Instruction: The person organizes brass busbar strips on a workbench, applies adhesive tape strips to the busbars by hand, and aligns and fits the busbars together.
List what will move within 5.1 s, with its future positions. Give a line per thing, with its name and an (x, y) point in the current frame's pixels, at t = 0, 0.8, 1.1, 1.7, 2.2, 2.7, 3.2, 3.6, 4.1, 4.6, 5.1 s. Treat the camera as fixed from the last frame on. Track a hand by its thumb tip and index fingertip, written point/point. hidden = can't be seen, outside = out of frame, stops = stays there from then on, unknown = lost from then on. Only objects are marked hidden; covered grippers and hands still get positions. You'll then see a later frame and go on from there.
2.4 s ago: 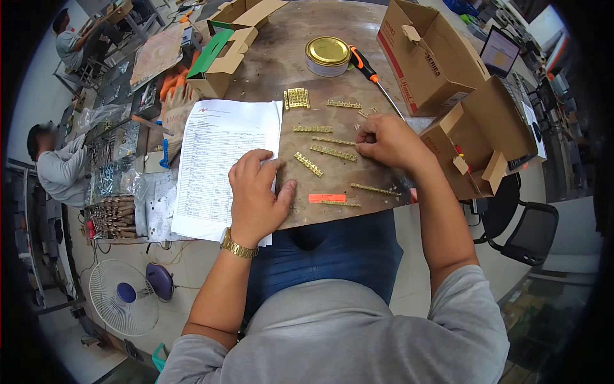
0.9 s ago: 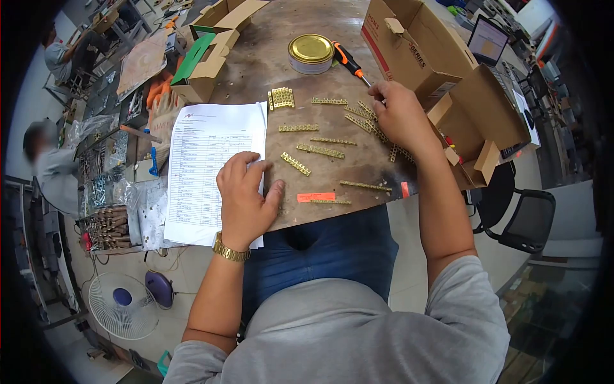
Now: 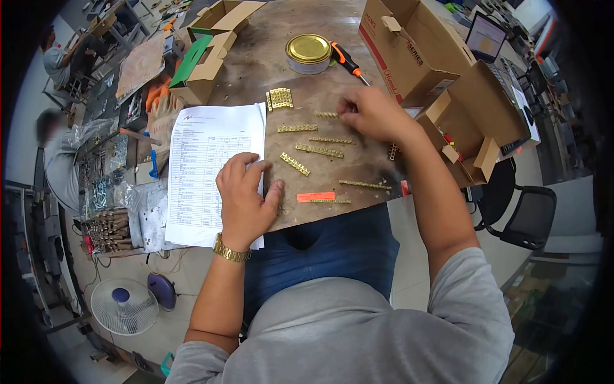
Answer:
brass busbar strip: (330, 115) (334, 137) stops
short brass busbar strip: (392, 152) (392, 152) (385, 149) (373, 146) (375, 153) stops
short brass busbar strip: hidden hidden hidden hidden hidden hidden hidden hidden (409, 153) (393, 147) (388, 144)
short brass busbar strip: (375, 131) (375, 131) (375, 131) (375, 131) (375, 131) (367, 126) (335, 126) (338, 121) stops
right hand: (348, 118)/(345, 111) (359, 125)/(349, 119) (392, 152)/(399, 147) (391, 152)/(389, 144) (387, 140)/(387, 134) (369, 121)/(365, 116) (347, 119)/(341, 117) (395, 106)/(392, 97) (412, 170)/(416, 156) (402, 154)/(399, 147) (346, 206)/(347, 198)

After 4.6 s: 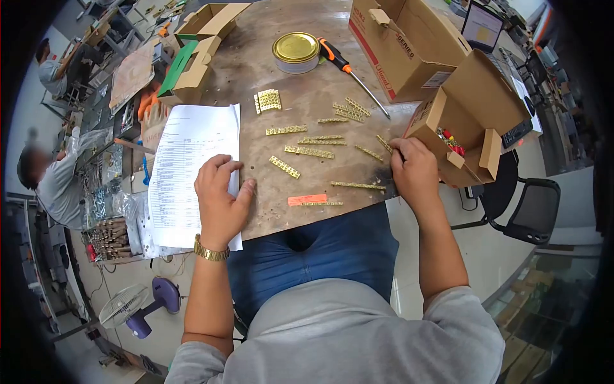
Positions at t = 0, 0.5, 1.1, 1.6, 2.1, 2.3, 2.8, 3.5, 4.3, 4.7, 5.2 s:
brass busbar strip: (323, 204) (323, 204) (320, 128) (326, 133) (324, 134) (325, 135) (322, 134) (322, 136) (319, 132) (318, 133) (315, 127)
right hand: (396, 152)/(393, 144) (338, 209)/(338, 200) (336, 129)/(332, 124) (347, 136)/(334, 128) (348, 135)/(334, 128) (346, 133)/(334, 126) (341, 138)/(331, 128) (344, 133)/(337, 125) (339, 137)/(333, 129) (336, 139)/(332, 130) (335, 134)/(333, 124)

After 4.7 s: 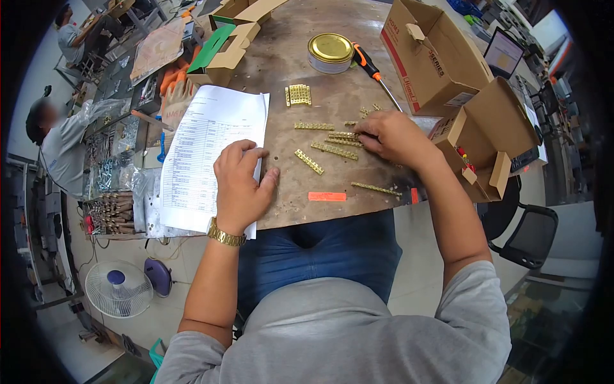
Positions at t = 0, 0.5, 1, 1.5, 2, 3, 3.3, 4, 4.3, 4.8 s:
brass busbar strip: (345, 136) (344, 130) (311, 116) stops
brass busbar strip: (345, 133) (344, 127) (311, 114) stops
long brass busbar strip: (344, 142) (344, 142) (344, 142) (344, 142) (347, 144) (383, 179) (376, 183) stops
right hand: (361, 141)/(358, 132) (361, 137)/(361, 127) (327, 117)/(326, 109) (368, 112)/(366, 103) (369, 149)/(366, 142) (407, 187)/(400, 178) (402, 191)/(395, 183) (397, 203)/(395, 185) (392, 198)/(391, 185) (412, 175)/(414, 162)

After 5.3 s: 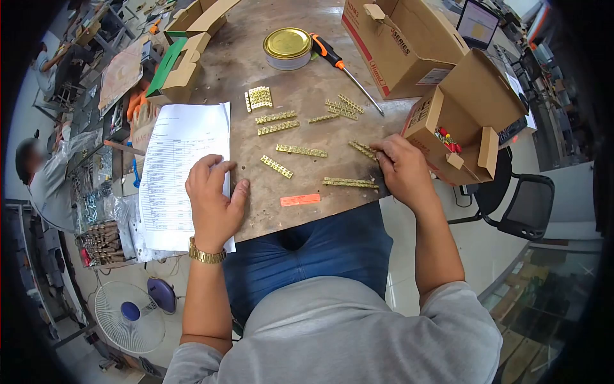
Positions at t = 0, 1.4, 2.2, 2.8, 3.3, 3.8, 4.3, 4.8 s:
short brass busbar strip: (342, 112) (342, 112) (340, 112) (339, 112) (324, 121) stops
short brass busbar strip: (341, 107) (341, 107) (341, 107) (341, 107) (341, 107) (341, 107) (341, 107) (317, 105)
right hand: (380, 156)/(375, 144) (371, 161)/(368, 149) (333, 122)/(333, 115) (352, 116)/(353, 114) (338, 119)/(332, 117) (336, 130)/(333, 119) (347, 101)/(351, 95) (329, 107)/(329, 100)

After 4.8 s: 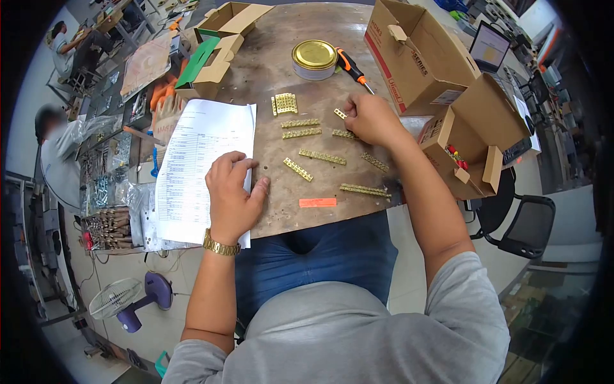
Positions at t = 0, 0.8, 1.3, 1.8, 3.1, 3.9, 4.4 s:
short brass busbar strip: (364, 113) (363, 114) (347, 115) stops
stack of printed paper sheets: (206, 172) (206, 172) (206, 172) (206, 172) (230, 189) (221, 180) (221, 180)
beige and orange work glove with blue cuff: (165, 122) (165, 122) (165, 122) (165, 122) (162, 127) (185, 144) (185, 144)
left hand: (261, 182)/(253, 166) (262, 183)/(253, 166) (262, 183)/(253, 166) (263, 183)/(253, 166) (135, 158)/(131, 155) (293, 256)/(291, 246) (337, 241)/(339, 230)
right hand: (349, 119)/(349, 112) (373, 120)/(371, 113) (359, 116)/(353, 111) (353, 121)/(351, 109) (260, 258)/(263, 262) (395, 201)/(398, 189) (387, 194)/(385, 188)

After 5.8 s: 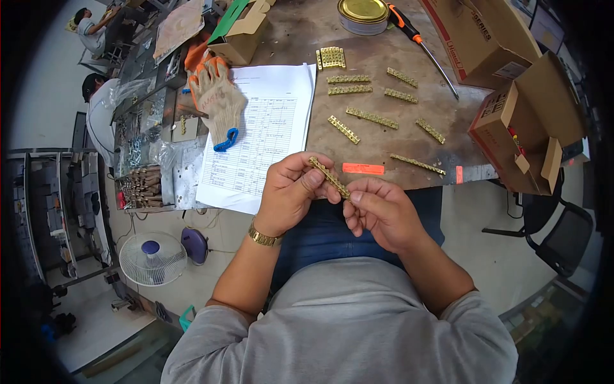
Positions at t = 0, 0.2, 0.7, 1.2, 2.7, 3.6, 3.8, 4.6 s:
long brass busbar strip: (329, 178) (333, 182) (338, 192) (346, 205) (461, 160) stops
long brass busbar strip: (417, 164) (417, 164) (417, 164) (417, 164) (356, 175) (349, 183) (349, 186) (358, 203)
left hand: (316, 171)/(328, 160) (321, 175)/(331, 165) (327, 187)/(338, 174) (339, 200)/(350, 189) (342, 171)/(346, 163) (341, 181)/(346, 173) (340, 184)/(346, 177) (348, 193)/(354, 192)
right hand: (355, 192)/(342, 192) (354, 191)/(344, 194) (345, 192)/(341, 202) (340, 186)/(336, 210) (382, 202)/(382, 190) (370, 200)/(365, 204) (367, 200)/(363, 209) (360, 196)/(356, 213)

